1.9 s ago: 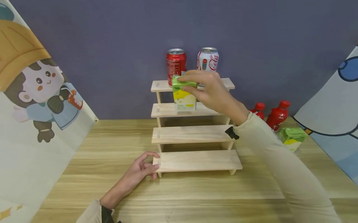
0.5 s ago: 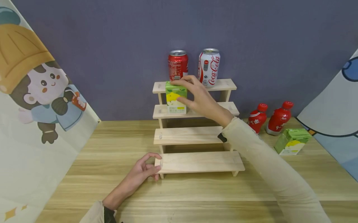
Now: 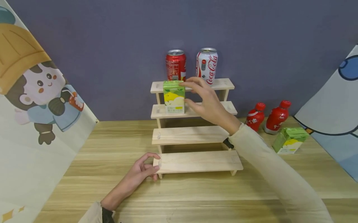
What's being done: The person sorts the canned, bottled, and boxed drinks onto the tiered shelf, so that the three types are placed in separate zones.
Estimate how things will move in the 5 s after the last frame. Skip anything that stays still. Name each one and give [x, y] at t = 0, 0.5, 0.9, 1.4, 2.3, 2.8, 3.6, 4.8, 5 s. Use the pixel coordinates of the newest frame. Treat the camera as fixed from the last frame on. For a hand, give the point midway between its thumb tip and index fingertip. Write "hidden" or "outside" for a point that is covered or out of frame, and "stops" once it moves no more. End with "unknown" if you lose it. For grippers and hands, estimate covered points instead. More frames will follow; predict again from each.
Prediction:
right hand: [184, 92] [198, 98] [205, 108] [217, 121] [255, 130] [275, 126] [285, 130] [289, 131] [288, 131]

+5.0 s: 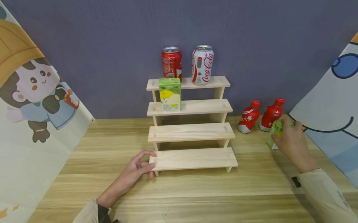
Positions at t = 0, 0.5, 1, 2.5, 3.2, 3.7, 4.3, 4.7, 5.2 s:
green and yellow juice box: [279, 135] [277, 134] [275, 133] [270, 118] [260, 111] [249, 103] [226, 93] [216, 91] [211, 92]
right hand: [282, 129] [279, 126] [278, 126] [270, 112] [260, 105] [248, 96] [224, 84] [214, 81] [207, 82]

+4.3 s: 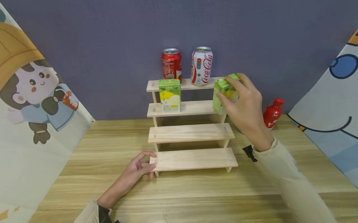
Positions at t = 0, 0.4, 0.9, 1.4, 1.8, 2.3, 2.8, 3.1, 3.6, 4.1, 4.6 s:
green and yellow juice box: [226, 94] [216, 91] [211, 93] stops
right hand: [224, 85] [213, 83] [207, 83] [207, 87] [210, 89] [219, 99] [232, 107] [241, 104] [252, 104] [254, 107] [252, 109]

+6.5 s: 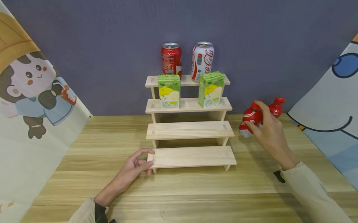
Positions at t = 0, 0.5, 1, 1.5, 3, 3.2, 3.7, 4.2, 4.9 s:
small red drink bottle: [251, 120] [253, 118] [247, 115] [234, 114] [176, 112] [172, 113] [169, 114] stops
right hand: [254, 113] [256, 111] [251, 110] [236, 109] [172, 105] [168, 105] [164, 105] [165, 106] [178, 109]

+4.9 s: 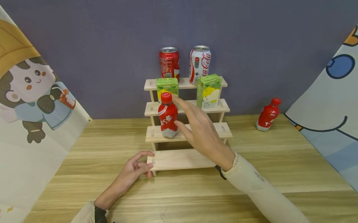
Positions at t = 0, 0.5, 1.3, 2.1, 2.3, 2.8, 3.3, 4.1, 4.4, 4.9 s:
right hand: [176, 111] [200, 114] [248, 97] [268, 101] [269, 102] [274, 105] [274, 106] [274, 107] [273, 108] [268, 109]

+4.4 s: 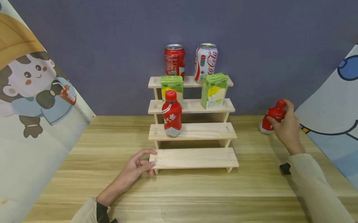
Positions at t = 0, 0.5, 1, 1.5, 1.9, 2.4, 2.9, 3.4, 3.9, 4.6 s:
small red drink bottle: [273, 117] [269, 118] [264, 118] [261, 118] [258, 118] [254, 115] [241, 112] [222, 110] [217, 112] [216, 113]
right hand: [280, 109] [275, 110] [270, 111] [267, 112] [265, 112] [265, 110] [252, 107] [232, 105] [225, 106] [226, 108]

